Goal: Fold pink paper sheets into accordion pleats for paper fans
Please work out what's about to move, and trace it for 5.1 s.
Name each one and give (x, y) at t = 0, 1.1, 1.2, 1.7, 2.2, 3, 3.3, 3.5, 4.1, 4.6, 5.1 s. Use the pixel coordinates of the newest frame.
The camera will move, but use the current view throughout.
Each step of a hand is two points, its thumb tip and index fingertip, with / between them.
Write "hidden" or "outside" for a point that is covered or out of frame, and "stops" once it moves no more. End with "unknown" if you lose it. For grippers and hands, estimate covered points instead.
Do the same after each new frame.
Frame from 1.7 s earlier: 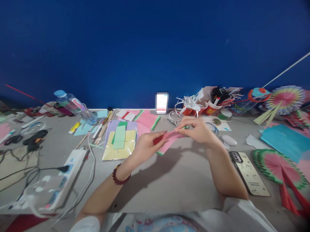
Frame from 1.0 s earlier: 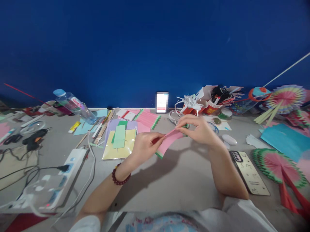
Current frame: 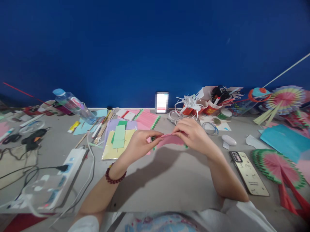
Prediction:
pink paper sheet with green edges: (169, 140) (171, 142) (171, 142) (168, 141) (164, 144) (154, 134) (156, 134) (157, 133) (163, 129) (167, 142) (167, 142)
left hand: (164, 138)/(165, 138) (165, 141)/(163, 132) (165, 140)/(162, 134) (162, 135)/(160, 133) (163, 139)/(163, 142) (143, 119)/(141, 125) (143, 117)/(139, 125) (146, 118)/(140, 124) (152, 134)/(153, 134) (156, 155)/(156, 157) (156, 159)/(159, 155)
right hand: (175, 130)/(174, 135) (171, 135)/(171, 139) (172, 134)/(171, 139) (169, 134)/(169, 138) (165, 137)/(164, 140) (169, 131)/(166, 130) (172, 127)/(168, 128) (172, 127)/(169, 129) (180, 129)/(177, 129) (185, 154)/(178, 148) (176, 161)/(172, 149)

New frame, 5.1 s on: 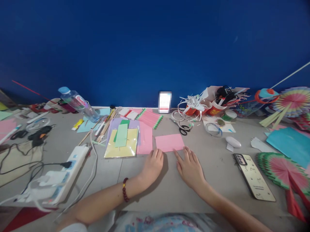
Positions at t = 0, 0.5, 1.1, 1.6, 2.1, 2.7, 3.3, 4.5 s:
pink paper sheet with green edges: (170, 142) (170, 142) (170, 142) (170, 143) (169, 142) (168, 139) (168, 133) (167, 141)
left hand: (158, 159)/(161, 155) (172, 165)/(172, 153) (171, 164)/(172, 151) (170, 166)/(169, 153) (163, 154)/(167, 152) (162, 143)/(164, 143) (166, 140)/(164, 145) (161, 149)/(162, 149)
right hand: (178, 161)/(174, 150) (178, 160)/(174, 150) (179, 161)/(173, 151) (181, 160)/(177, 150) (182, 151)/(178, 149) (180, 145)/(176, 145) (170, 148)/(166, 146) (181, 149)/(175, 147)

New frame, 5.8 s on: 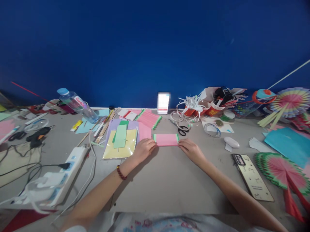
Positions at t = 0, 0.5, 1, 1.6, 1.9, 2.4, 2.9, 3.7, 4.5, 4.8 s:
left hand: (156, 145)/(157, 147) (155, 145)/(155, 148) (156, 145)/(154, 150) (153, 148)/(154, 151) (152, 150)/(155, 151) (156, 158)/(158, 149) (158, 159)/(159, 148) (165, 160)/(164, 147) (162, 158)/(166, 147) (158, 150)/(161, 147)
right hand: (180, 145)/(177, 146) (181, 146)/(177, 147) (181, 147)/(177, 147) (180, 148)/(177, 148) (182, 149)/(178, 148) (183, 154)/(177, 148) (177, 155)/(174, 147) (172, 156)/(170, 146) (172, 155)/(168, 146) (179, 148)/(175, 146)

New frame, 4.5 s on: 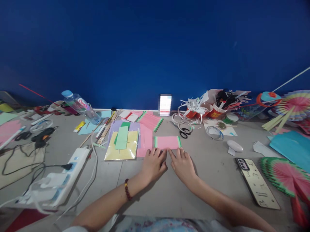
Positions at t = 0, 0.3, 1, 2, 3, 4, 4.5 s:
left hand: (163, 161)/(167, 150) (159, 153)/(163, 150) (162, 149)/(162, 147) (168, 135)/(173, 133) (169, 140)/(171, 138) (167, 140)/(170, 138) (170, 138)/(172, 136)
right hand: (174, 158)/(169, 149) (180, 151)/(177, 149) (179, 148)/(176, 147) (173, 134)/(171, 135) (176, 139)/(172, 139) (174, 138)/(171, 138) (175, 136)/(173, 135)

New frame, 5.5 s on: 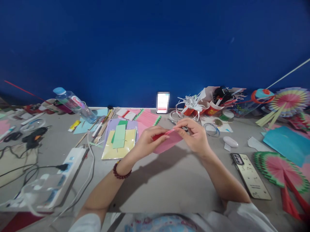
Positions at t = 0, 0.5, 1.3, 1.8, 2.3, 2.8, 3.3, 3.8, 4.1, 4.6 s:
left hand: (170, 136)/(173, 133) (168, 136)/(171, 137) (168, 137)/(173, 138) (168, 136)/(171, 138) (167, 136)/(167, 144) (166, 136)/(166, 142) (169, 139)/(170, 140) (170, 138)/(172, 138) (169, 138)/(172, 138) (168, 137)/(169, 142)
right hand: (176, 128)/(174, 130) (176, 129)/(175, 130) (171, 132)/(171, 135) (174, 131)/(173, 132) (174, 131)/(172, 132) (175, 128)/(172, 128) (172, 135)/(169, 135) (178, 131)/(176, 133) stops

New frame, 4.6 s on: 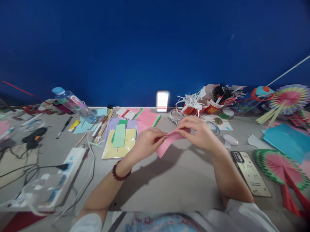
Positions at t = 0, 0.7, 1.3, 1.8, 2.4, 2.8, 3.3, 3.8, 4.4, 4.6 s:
pink paper sheet with green edges: (169, 140) (169, 136) (169, 141) (170, 135) (170, 139) (167, 138) (163, 137) (160, 135) (164, 120) (165, 120)
left hand: (168, 136)/(169, 141) (165, 133)/(166, 134) (166, 136)/(166, 136) (164, 130)/(160, 125) (163, 131)/(162, 132) (165, 137)/(165, 139) (167, 141)/(169, 141) (162, 132)/(162, 130) (158, 136)/(161, 134) (155, 132)/(159, 132)
right hand: (177, 130)/(176, 132) (177, 129)/(176, 133) (172, 134)/(170, 138) (174, 129)/(172, 133) (171, 129)/(169, 131) (168, 134)/(165, 136) (165, 138)/(163, 137) (168, 130)/(169, 126) (175, 119)/(179, 112) (175, 120)/(175, 113)

